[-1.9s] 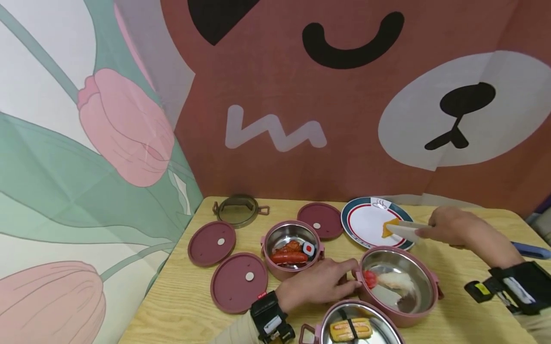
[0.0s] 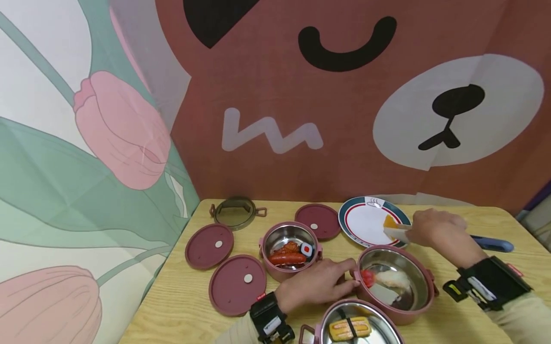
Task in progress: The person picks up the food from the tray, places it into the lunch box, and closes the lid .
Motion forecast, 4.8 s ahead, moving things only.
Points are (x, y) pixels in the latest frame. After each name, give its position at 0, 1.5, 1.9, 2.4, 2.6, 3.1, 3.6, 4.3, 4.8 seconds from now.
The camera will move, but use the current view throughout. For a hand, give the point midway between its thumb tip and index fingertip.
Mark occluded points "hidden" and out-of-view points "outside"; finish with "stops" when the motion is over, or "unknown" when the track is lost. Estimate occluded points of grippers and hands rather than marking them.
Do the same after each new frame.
blue and white tongs: (439, 237) (470, 263) (471, 287) (466, 273) (457, 271) (466, 249) (446, 231) (425, 231) (422, 231)
yellow toy food slice: (391, 226) (392, 244) (390, 275) (388, 289) (388, 294) stops
left hand: (360, 284) (359, 280) (354, 272) stops
right hand: (419, 239) (455, 262) (454, 289) (443, 291) (438, 290) (441, 255) (422, 227) (405, 226) (403, 225)

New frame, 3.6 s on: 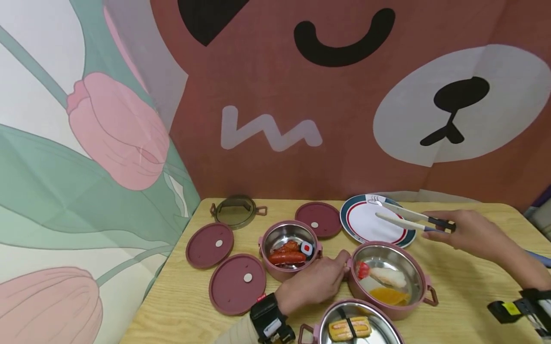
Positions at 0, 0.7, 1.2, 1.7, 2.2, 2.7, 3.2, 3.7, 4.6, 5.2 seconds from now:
blue and white tongs: (448, 229) (427, 229) (424, 230) stops
maroon round lid: (238, 284) (238, 284) (238, 284) (238, 284) (238, 284) (240, 283) (239, 271) (285, 245) (290, 242) (291, 242)
left hand: (353, 269) (353, 269) (352, 268) (301, 261) (250, 247) (249, 256) (246, 242) (279, 221) (289, 227) (288, 229)
right hand: (425, 225) (407, 225) (406, 224) (410, 217) (403, 218) (382, 225) (358, 229) (320, 237) (310, 242) (306, 241)

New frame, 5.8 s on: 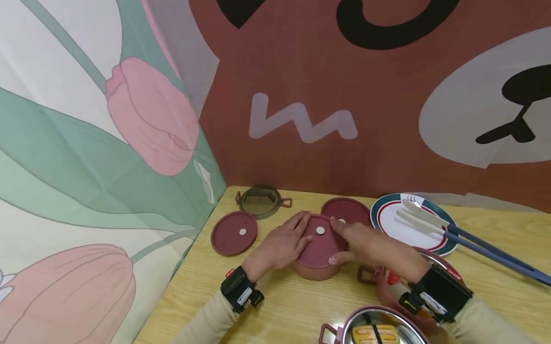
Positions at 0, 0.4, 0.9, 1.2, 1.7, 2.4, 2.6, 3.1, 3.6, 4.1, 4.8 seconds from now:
maroon round lid: (234, 233) (234, 233) (234, 233) (228, 231) (235, 229) (242, 218) (276, 203) (392, 246) (425, 274) (431, 285) (432, 289)
left hand: (313, 225) (313, 225) (300, 219) (263, 224) (251, 246) (248, 234) (273, 226) (368, 261) (395, 290) (399, 301) (405, 283)
right hand: (331, 242) (331, 242) (333, 241) (348, 235) (376, 230) (395, 234) (408, 229) (435, 227) (434, 255) (437, 269) (445, 283)

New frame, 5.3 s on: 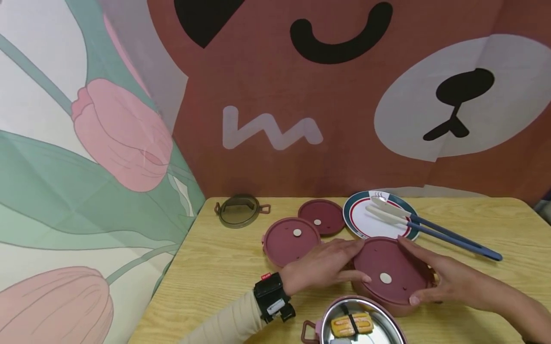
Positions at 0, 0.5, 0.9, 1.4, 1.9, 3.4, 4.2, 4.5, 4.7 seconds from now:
left hand: (372, 260) (371, 262) (372, 263) (360, 259) (286, 213) (299, 209) (304, 216) (297, 213) unknown
right hand: (406, 264) (407, 264) (408, 265) (402, 262) (376, 246) (329, 243) (325, 241) (327, 237) unknown

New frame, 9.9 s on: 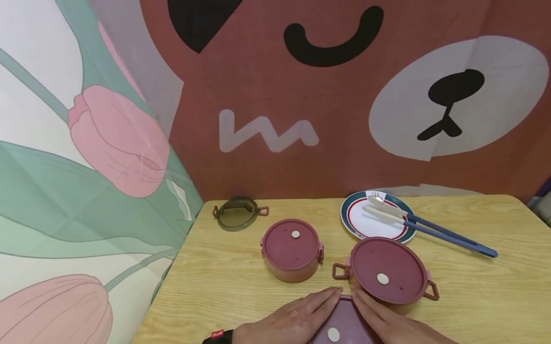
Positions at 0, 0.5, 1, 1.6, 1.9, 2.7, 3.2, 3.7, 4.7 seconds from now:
maroon round lid: (347, 326) (345, 326) (345, 325) (346, 327) (345, 330) (364, 300) (389, 257) stops
pink steel lunch box tier with egg sushi: (347, 331) (347, 331) (347, 331) (343, 331) (344, 336) (374, 316) (397, 272) (405, 269) (400, 268)
left hand: (340, 328) (339, 326) (332, 325) (313, 329) (311, 337) (316, 298) (343, 267) (349, 265) (352, 266)
right hand: (359, 328) (357, 325) (360, 323) (368, 330) (370, 332) (403, 302) (432, 274) (436, 270) (430, 280)

